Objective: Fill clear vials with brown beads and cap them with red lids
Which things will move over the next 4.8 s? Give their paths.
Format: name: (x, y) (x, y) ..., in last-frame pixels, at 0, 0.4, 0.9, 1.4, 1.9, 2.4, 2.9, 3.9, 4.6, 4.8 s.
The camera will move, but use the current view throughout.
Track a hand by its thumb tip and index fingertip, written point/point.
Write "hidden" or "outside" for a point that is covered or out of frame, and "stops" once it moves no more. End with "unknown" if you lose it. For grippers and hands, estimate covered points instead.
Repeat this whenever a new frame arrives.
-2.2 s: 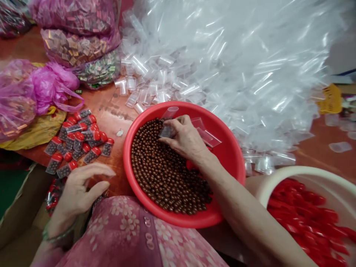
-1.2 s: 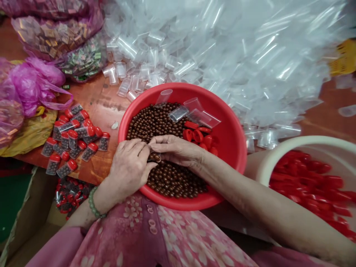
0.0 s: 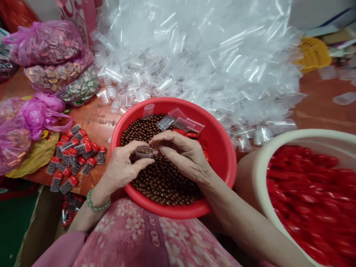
clear plastic vial: (144, 152) (147, 156) (150, 158) (149, 156) (148, 156) (142, 155) (144, 152) (141, 154) (143, 158) (144, 160)
left hand: (153, 160)/(154, 150) (155, 162)/(157, 156) (155, 163)/(158, 158) (155, 163)/(158, 158) (150, 163)/(157, 159) (154, 161)/(155, 159) (154, 159)/(156, 154) (155, 162)/(154, 156) (156, 170)/(158, 160) (155, 173)/(158, 165)
right hand: (160, 147)/(152, 143) (159, 148)/(150, 145) (159, 150)/(149, 147) (159, 150)/(150, 150) (148, 163)/(141, 152) (145, 166)/(141, 154) (144, 171)/(141, 143) (148, 181)/(150, 143) (148, 154)/(138, 156) (146, 157)/(143, 160)

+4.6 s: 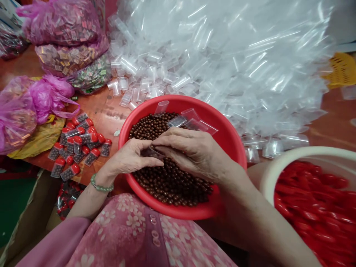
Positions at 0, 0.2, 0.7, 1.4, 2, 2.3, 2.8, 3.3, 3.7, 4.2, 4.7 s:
clear plastic vial: (152, 153) (153, 155) (155, 155) (158, 153) (152, 152) (153, 143) (150, 137) (149, 138) (148, 139) (151, 146) (152, 143)
red flip-top lid: hidden hidden hidden hidden hidden hidden hidden (178, 137) (174, 144) (171, 146) (161, 152)
left hand: (165, 166)/(168, 157) (164, 169)/(168, 161) (160, 173)/(165, 159) (162, 171)/(166, 159) (161, 161)/(163, 154) (163, 150)/(163, 144) (161, 147)/(158, 132) (163, 152)/(159, 133) (164, 150)/(158, 134) (166, 156)/(163, 143) (166, 155)/(163, 144)
right hand: (160, 149)/(149, 150) (158, 152)/(152, 154) (158, 147)/(154, 149) (159, 145)/(159, 145) (174, 163)/(169, 164) (189, 137)/(188, 137) (190, 135)/(188, 137) (185, 130)/(183, 126) (183, 137)/(178, 133) (176, 141)/(174, 136) (162, 160)/(157, 139)

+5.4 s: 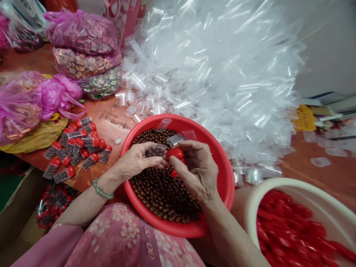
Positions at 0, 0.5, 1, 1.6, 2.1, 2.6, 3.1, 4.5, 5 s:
clear plastic vial: (156, 151) (156, 153) (158, 161) (158, 159) (156, 156) (153, 154) (185, 145) (158, 174) hidden
red flip-top lid: (175, 154) (173, 149) (189, 147) (166, 151) (162, 149) (157, 148) (198, 137) (161, 162) hidden
left hand: (170, 162)/(167, 152) (168, 164)/(167, 155) (171, 170)/(168, 163) (173, 171)/(173, 166) (171, 163)/(164, 165) (167, 159)/(163, 161) (153, 136)/(165, 149) (155, 150)/(159, 166) unknown
right hand: (171, 157)/(176, 146) (168, 151)/(167, 139) (183, 151)/(182, 142) (168, 157)/(167, 149) (154, 163)/(155, 143) (146, 165)/(151, 140) (159, 155)/(180, 130) (144, 181)/(150, 156) (169, 143)/(168, 141)

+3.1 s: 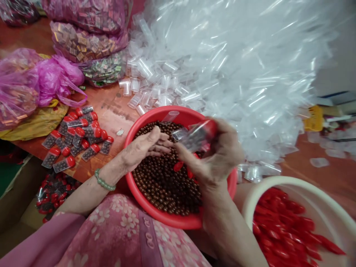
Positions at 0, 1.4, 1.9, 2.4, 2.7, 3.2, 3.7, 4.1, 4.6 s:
clear plastic vial: (195, 138) (163, 167) hidden hidden hidden hidden hidden hidden hidden
red flip-top lid: (211, 129) (167, 155) hidden hidden hidden hidden hidden hidden hidden
clear plastic vial: (171, 116) (171, 116) (171, 116) (173, 114) (159, 129) (163, 137) (171, 152) (177, 157) (177, 152)
left hand: (161, 126)/(171, 142) (161, 142)/(165, 159) unknown
right hand: (165, 148)/(192, 121) (148, 174)/(157, 149) (175, 135)/(172, 133) (163, 116)/(169, 110) (152, 130)/(154, 129) (148, 152)/(155, 155) (169, 144)/(165, 149) (180, 160)/(187, 158) (188, 157)/(187, 154)

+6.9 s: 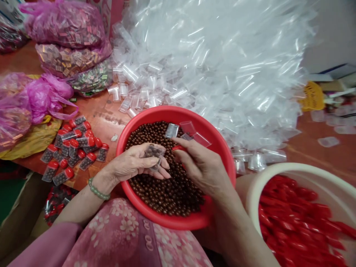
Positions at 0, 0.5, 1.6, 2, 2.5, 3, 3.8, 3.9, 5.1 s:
red flip-top lid: (178, 149) (182, 144) hidden hidden hidden hidden (178, 150) (184, 145) (171, 142)
left hand: (163, 160)/(167, 151) (160, 156)/(168, 149) (145, 128)/(169, 162) (149, 134)/(167, 163) (163, 166)/(165, 164) (154, 169)/(164, 163) (161, 164)/(168, 157) (165, 167)/(173, 155) (171, 162)/(173, 154)
right hand: (179, 150)/(171, 138) (175, 146)/(170, 141) (165, 148)/(156, 150) (165, 151)/(155, 151) (169, 159)/(164, 156) (167, 162)/(163, 159) (170, 157)/(164, 155) (180, 146)/(169, 137) (169, 146)/(172, 136)

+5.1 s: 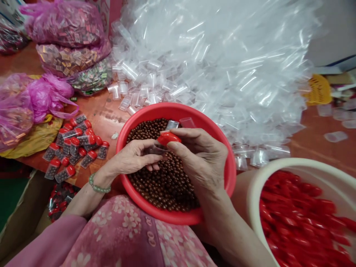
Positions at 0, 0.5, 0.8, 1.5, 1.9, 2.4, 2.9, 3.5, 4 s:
clear plastic vial: (157, 149) (157, 147) (154, 146) (155, 146) (157, 149) (156, 146) (158, 148) (151, 154) (152, 156)
red flip-top lid: (169, 138) (164, 136) (161, 137) (167, 135) (166, 137) (163, 138) (164, 137) (156, 143) (158, 143)
left hand: (169, 158)/(171, 151) (167, 156)/(165, 157) (163, 152)/(161, 156) (163, 158)/(166, 152) (164, 162)/(167, 154) (163, 158)/(165, 152) (164, 156)/(171, 152) (146, 129)/(163, 151) (144, 126)/(165, 147)
right hand: (167, 142)/(169, 133) (164, 138)/(166, 133) (161, 137)/(163, 134) (168, 135)/(171, 130) (165, 136)/(167, 132) (154, 151)/(162, 132) (150, 154)/(162, 130) (145, 159)/(157, 135) (143, 160)/(157, 136)

